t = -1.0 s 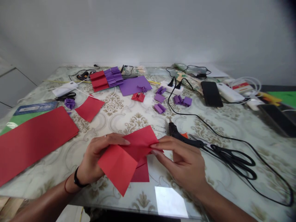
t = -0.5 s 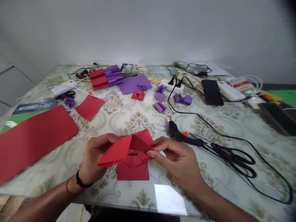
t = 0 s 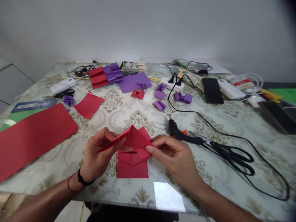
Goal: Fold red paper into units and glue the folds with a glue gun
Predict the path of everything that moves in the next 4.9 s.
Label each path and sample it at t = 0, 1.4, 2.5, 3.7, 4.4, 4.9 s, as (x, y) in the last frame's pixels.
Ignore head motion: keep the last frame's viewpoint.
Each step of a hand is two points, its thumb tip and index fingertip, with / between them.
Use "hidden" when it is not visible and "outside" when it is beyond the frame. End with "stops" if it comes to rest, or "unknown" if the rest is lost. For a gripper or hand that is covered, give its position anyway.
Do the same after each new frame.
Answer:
creased red origami paper: (132, 141) (125, 173) (133, 170) (141, 172) (138, 144) (139, 146)
left hand: (124, 139)/(114, 147) (130, 160)/(138, 155) (126, 154)/(131, 154) (121, 148)/(133, 146) (125, 143)/(130, 137) (123, 143)/(131, 139)
right hand: (146, 146)/(152, 148) (145, 157)/(144, 162) (157, 159)/(162, 145) (159, 160)/(144, 155) (157, 137)/(152, 123) (161, 136)/(156, 135)

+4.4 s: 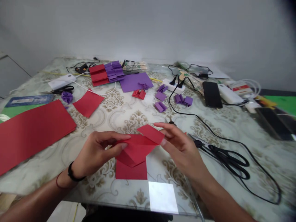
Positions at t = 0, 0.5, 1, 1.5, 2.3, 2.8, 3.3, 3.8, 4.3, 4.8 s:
creased red origami paper: (139, 146) (141, 147) (144, 149) (145, 143) (142, 143) (141, 147) (142, 147) (139, 150) (137, 154) (141, 160)
left hand: (126, 144)/(131, 138) (124, 144)/(132, 140) (127, 145)/(129, 140) (127, 137)/(120, 127) (127, 143)/(128, 131) (122, 143)/(128, 142) (127, 145)/(125, 138) (132, 149)/(126, 155) (134, 154)/(127, 161) (139, 162)/(139, 159)
right hand: (159, 139)/(154, 125) (164, 139)/(158, 137) (169, 144)/(162, 147) (158, 142)/(160, 135) (152, 144)/(153, 138) (152, 146)/(153, 140) (151, 146)/(150, 139) (152, 145)/(145, 143) (143, 153)/(141, 154) (143, 160)/(141, 160)

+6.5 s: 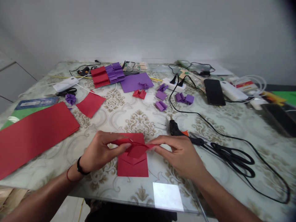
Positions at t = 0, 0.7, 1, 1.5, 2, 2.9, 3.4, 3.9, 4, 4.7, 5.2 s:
creased red origami paper: (136, 149) (138, 155) (137, 149) (138, 149) (137, 152) (141, 149) (136, 149) (135, 148) (135, 146) (134, 137) (138, 137)
left hand: (131, 145)/(132, 146) (140, 163)/(139, 152) (134, 149)/(132, 150) (132, 143)/(128, 154) (134, 148)/(126, 159) (131, 142)/(129, 148) (137, 155)/(132, 157) (133, 145)/(131, 150) (132, 144)/(130, 149) (123, 129)/(122, 142) (130, 140)/(132, 128)
right hand: (149, 145)/(147, 148) (145, 153)/(140, 156) (143, 147)/(144, 151) (144, 145)/(144, 150) (142, 149)/(143, 155) (146, 146)/(148, 151) (141, 151)/(141, 156) (144, 144)/(147, 150) (145, 143)/(148, 150) (147, 143)/(144, 128) (148, 139)/(146, 126)

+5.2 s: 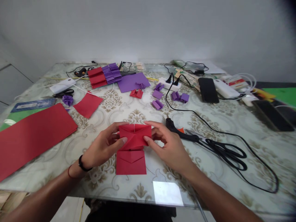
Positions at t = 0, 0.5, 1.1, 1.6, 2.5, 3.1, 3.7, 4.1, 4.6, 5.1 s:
creased red origami paper: (135, 136) (137, 146) (132, 136) (136, 146) (134, 149) (136, 149) (135, 153) (136, 144) (135, 143) (132, 150)
left hand: (128, 138)/(129, 127) (136, 163)/(136, 136) (125, 138)/(126, 128) (134, 147)/(131, 141) (140, 159)/(133, 136) (134, 151)/(129, 148) (133, 153)/(130, 153) (130, 148)/(125, 152) (126, 145)/(131, 139) (128, 148)/(134, 132)
right hand: (145, 137)/(143, 124) (145, 137)/(146, 139) (146, 155)/(141, 124) (141, 141)/(140, 134) (141, 141)/(140, 137) (146, 144)/(141, 130) (143, 145)/(138, 133) (150, 138)/(142, 127) (147, 139)/(143, 127) (144, 136)/(142, 133)

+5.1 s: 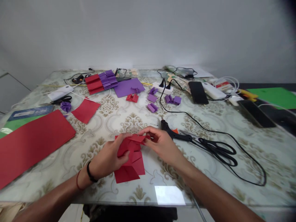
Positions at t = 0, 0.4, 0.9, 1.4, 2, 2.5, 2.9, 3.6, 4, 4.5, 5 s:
creased red origami paper: (129, 152) (132, 152) (133, 152) (129, 149) (129, 146) (125, 146) (124, 150) (123, 151) (128, 144) (125, 143) (128, 145)
left hand: (126, 151)/(131, 135) (126, 150)/(132, 131) (125, 148)/(130, 129) (123, 144)/(128, 137) (124, 144)/(126, 132) (127, 140)/(124, 133) (125, 141)/(123, 135) (116, 135)/(114, 126) (120, 133)/(115, 134) (123, 134)/(120, 136) (118, 137)/(119, 130)
right hand: (141, 138)/(138, 135) (141, 142)/(139, 132) (139, 142)/(139, 132) (132, 138)/(132, 130) (130, 139)/(127, 138) (128, 135)/(126, 139) (129, 134)/(127, 134) (129, 135)/(131, 133) (134, 134)/(133, 128) (124, 139)/(126, 130) (126, 140)/(126, 145)

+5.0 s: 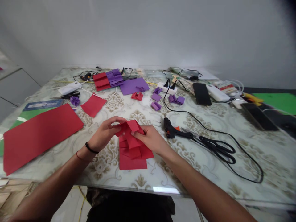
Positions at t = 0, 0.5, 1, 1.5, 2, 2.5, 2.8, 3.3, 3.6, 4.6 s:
left hand: (124, 128)/(125, 122) (120, 127)/(118, 118) (122, 127)/(129, 124) (126, 130)/(128, 132) (126, 131)/(128, 135) (122, 129)/(128, 131) (124, 130)/(126, 132) (126, 131)/(127, 133) (125, 130)/(127, 133) (125, 126)/(126, 129)
right hand: (131, 132)/(131, 137) (131, 130)/(134, 136) (131, 133)/(135, 138) (133, 136)/(136, 140) (131, 135)/(136, 140) (132, 127)/(134, 137) (132, 127)/(136, 138) (128, 137)/(131, 141) (129, 135)/(132, 139) (130, 131)/(130, 135)

